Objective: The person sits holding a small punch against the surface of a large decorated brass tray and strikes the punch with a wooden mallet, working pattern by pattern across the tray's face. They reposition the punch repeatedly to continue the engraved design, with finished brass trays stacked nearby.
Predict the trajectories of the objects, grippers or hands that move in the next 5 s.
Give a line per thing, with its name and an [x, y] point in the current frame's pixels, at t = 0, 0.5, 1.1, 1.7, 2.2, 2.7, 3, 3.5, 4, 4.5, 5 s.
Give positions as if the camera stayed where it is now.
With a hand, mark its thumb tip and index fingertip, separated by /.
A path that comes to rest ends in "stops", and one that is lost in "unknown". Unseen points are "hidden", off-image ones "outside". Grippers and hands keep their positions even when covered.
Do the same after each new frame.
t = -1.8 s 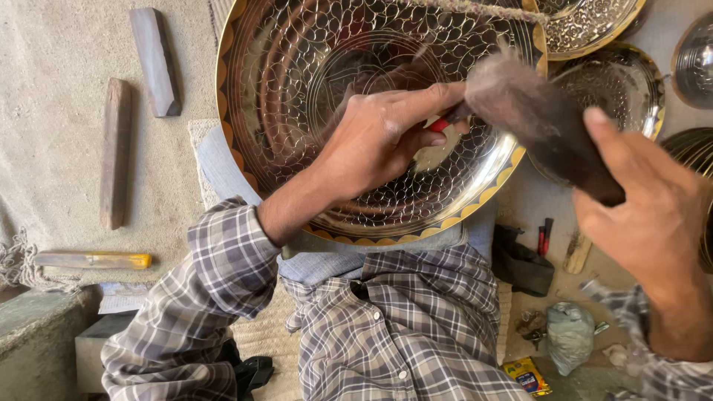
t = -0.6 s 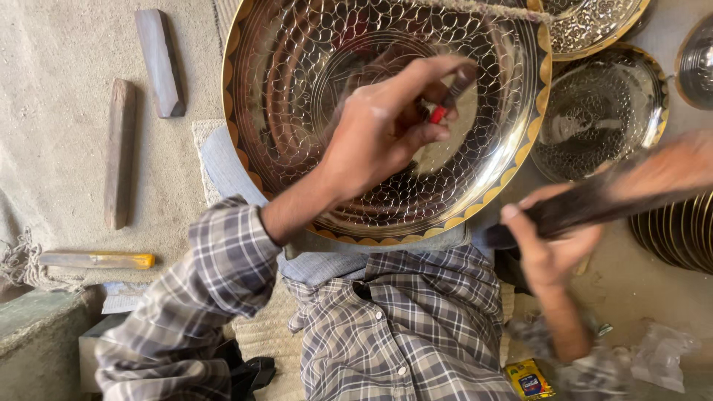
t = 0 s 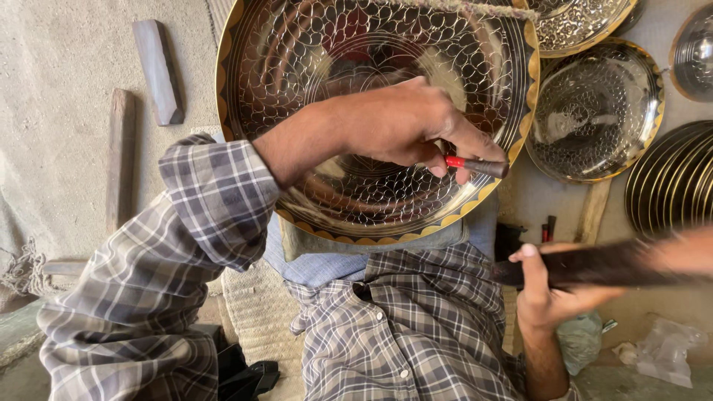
small metal punch with red band: [475, 166] [467, 144] [414, 114] [384, 127] [447, 117] [466, 127] [473, 145] [473, 181] [469, 181] [464, 160] [414, 125]
dark wooden mallet stick: [618, 265] [566, 180] [523, 89] [494, 84] [571, 74] [620, 103] [548, 161] [581, 216] [605, 250] [582, 197] [508, 106]
left hand: [446, 172]/[507, 157] [448, 154]/[493, 132] [418, 124]/[415, 86] [400, 137]/[377, 113] [437, 133]/[444, 88] [452, 150]/[483, 105] [450, 160]/[496, 127] [440, 188]/[506, 181] [440, 187]/[504, 187] [436, 163]/[485, 150] [411, 129]/[420, 97]
right hand: [534, 248]/[632, 255] [530, 221]/[598, 187] [585, 144]/[579, 51] [602, 109]/[546, 57] [614, 133]/[640, 55] [570, 174]/[601, 107] [553, 212]/[607, 149] [514, 235]/[597, 216] [523, 237]/[612, 244] [519, 223]/[587, 190] [575, 157]/[562, 77]

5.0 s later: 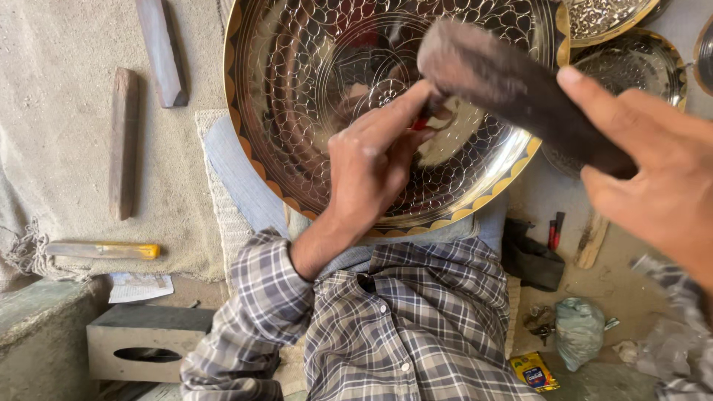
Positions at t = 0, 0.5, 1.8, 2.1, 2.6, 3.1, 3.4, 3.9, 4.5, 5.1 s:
small metal punch with red band: [424, 114] [384, 129] [485, 155] [483, 173] [474, 182] [476, 182] [471, 179] [471, 149] [433, 121] [381, 139]
dark wooden mallet stick: [524, 97] [500, 73] [597, 172] [589, 201] [534, 203] [610, 239] [566, 224] [614, 162] [577, 80] [498, 104]
left hand: [421, 118]/[432, 84] [400, 133]/[379, 112] [458, 166]/[513, 141] [458, 180]/[507, 176] [454, 186]/[511, 187] [451, 178]/[499, 194] [448, 182]/[503, 188] [448, 159]/[491, 134] [417, 136]/[435, 101] [401, 139]/[378, 131]
right hand: [590, 152]/[583, 67] [604, 119]/[528, 42] [546, 214]/[636, 177] [522, 228]/[604, 201] [527, 233]/[597, 217] [523, 235]/[619, 245] [515, 233]/[597, 229] [536, 209]/[608, 164] [584, 154]/[603, 78] [612, 124]/[536, 66]

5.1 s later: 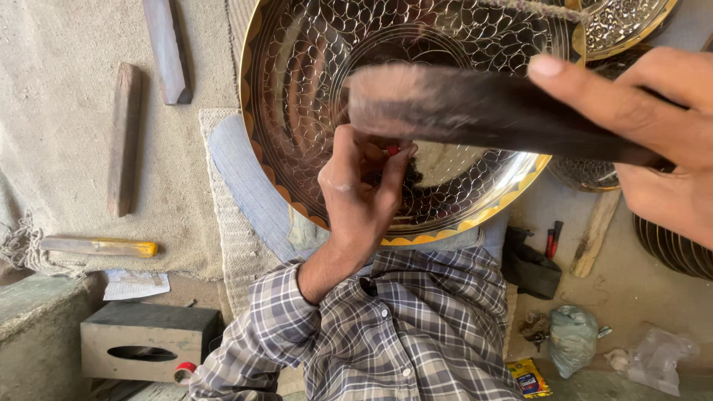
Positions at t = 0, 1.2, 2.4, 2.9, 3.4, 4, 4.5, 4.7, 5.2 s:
small metal punch with red band: [385, 144] [485, 156] [395, 93] [392, 104] [447, 105] [484, 160] [477, 189] [470, 194] [495, 166]
dark wooden mallet stick: [504, 114] [613, 277] [570, 123] [652, 59] [571, 98] [573, 195] [599, 249] [570, 261] [608, 243]
left hand: [405, 144]/[382, 135] [454, 157]/[516, 152] [414, 108]/[390, 67] [412, 114]/[388, 85] [446, 119]/[461, 81] [455, 166]/[511, 154] [453, 193]/[500, 202] [444, 193]/[492, 207] [459, 173]/[526, 170]
right hand: [615, 138]/[544, 79] [544, 248]/[659, 274] [570, 168]/[618, 134] [606, 132]/[612, 108] [625, 151]/[635, 79] [530, 228]/[598, 201] [528, 225]/[596, 231] [519, 224]/[556, 220] [532, 235]/[624, 241]

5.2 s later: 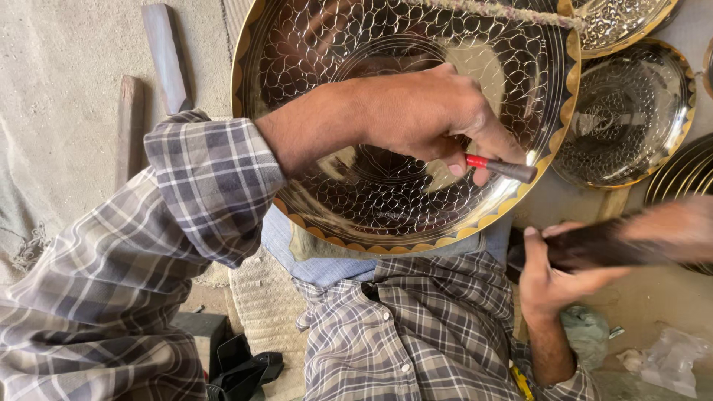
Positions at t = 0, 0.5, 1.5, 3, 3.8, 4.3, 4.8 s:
small metal punch with red band: [498, 167] [495, 155] [476, 121] [456, 103] [498, 147] [496, 173] [483, 195]
dark wooden mallet stick: [618, 242] [577, 194] [660, 114] [621, 72] [577, 160] [599, 205] [617, 272]
left hand: [461, 175]/[529, 171] [463, 161]/[524, 145] [452, 134]/[485, 98] [448, 125]/[459, 88] [471, 158]/[522, 133] [464, 183]/[523, 167] [455, 193]/[506, 207]
right hand: [539, 234]/[635, 240] [537, 226]/[615, 205] [581, 182]/[657, 128] [633, 136]/[626, 67] [562, 208]/[635, 156] [535, 229]/[616, 210] [530, 235]/[623, 240]

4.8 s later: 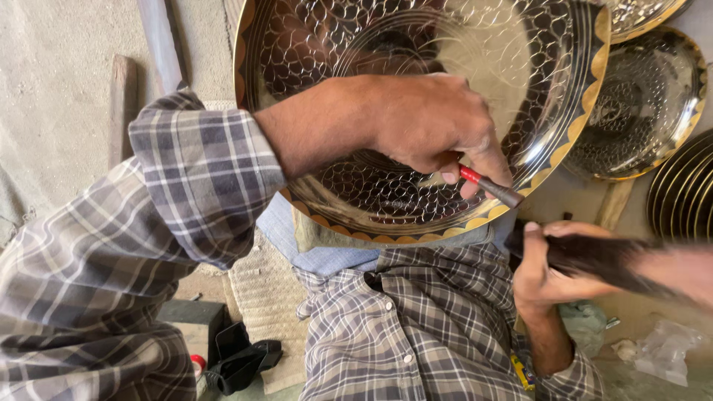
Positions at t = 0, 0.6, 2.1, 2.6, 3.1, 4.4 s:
small metal punch with red band: [488, 185] [459, 67] [487, 133] [485, 151] [484, 141] [475, 158]
dark wooden mallet stick: [618, 264] [611, 201] [632, 222] [611, 200] [574, 181] [626, 212]
left hand: [459, 182]/[511, 197] [447, 103]/[466, 42] [459, 149]/[518, 117] [450, 160]/[516, 144] [439, 146]/[499, 126] [437, 164]/[500, 150]
right hand: [532, 225]/[627, 232] [522, 218]/[594, 201] [563, 229]/[677, 228] [527, 229]/[616, 218] [539, 219]/[619, 203] [525, 225]/[621, 213]

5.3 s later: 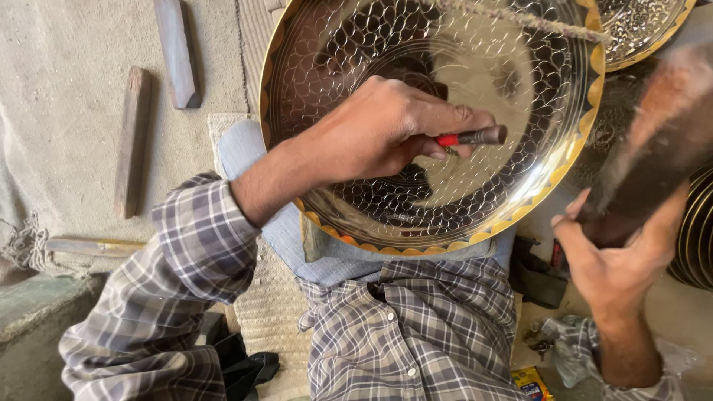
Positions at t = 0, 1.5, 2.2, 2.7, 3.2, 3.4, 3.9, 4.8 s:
small metal punch with red band: [469, 137] [364, 126] [378, 126] [410, 117] [450, 113] [472, 138] [471, 133] [411, 106]
dark wooden mallet stick: [644, 150] [443, 41] [465, 63] [511, 67] [567, 134] [586, 163] [635, 148] [554, 70]
left hand: [442, 148]/[490, 122] [395, 128]/[359, 119] [401, 129]/[373, 120] [417, 124]/[408, 97] [445, 131]/[469, 97] [448, 149]/[492, 121] [445, 146]/[488, 115] [412, 121]/[412, 90]
right hand: [567, 214]/[639, 169] [579, 81]/[517, 3] [565, 96]/[483, 35] [650, 93]/[572, 31] [584, 189]/[624, 121] [567, 217]/[632, 169] [580, 203]/[638, 158] [614, 138]/[606, 46]

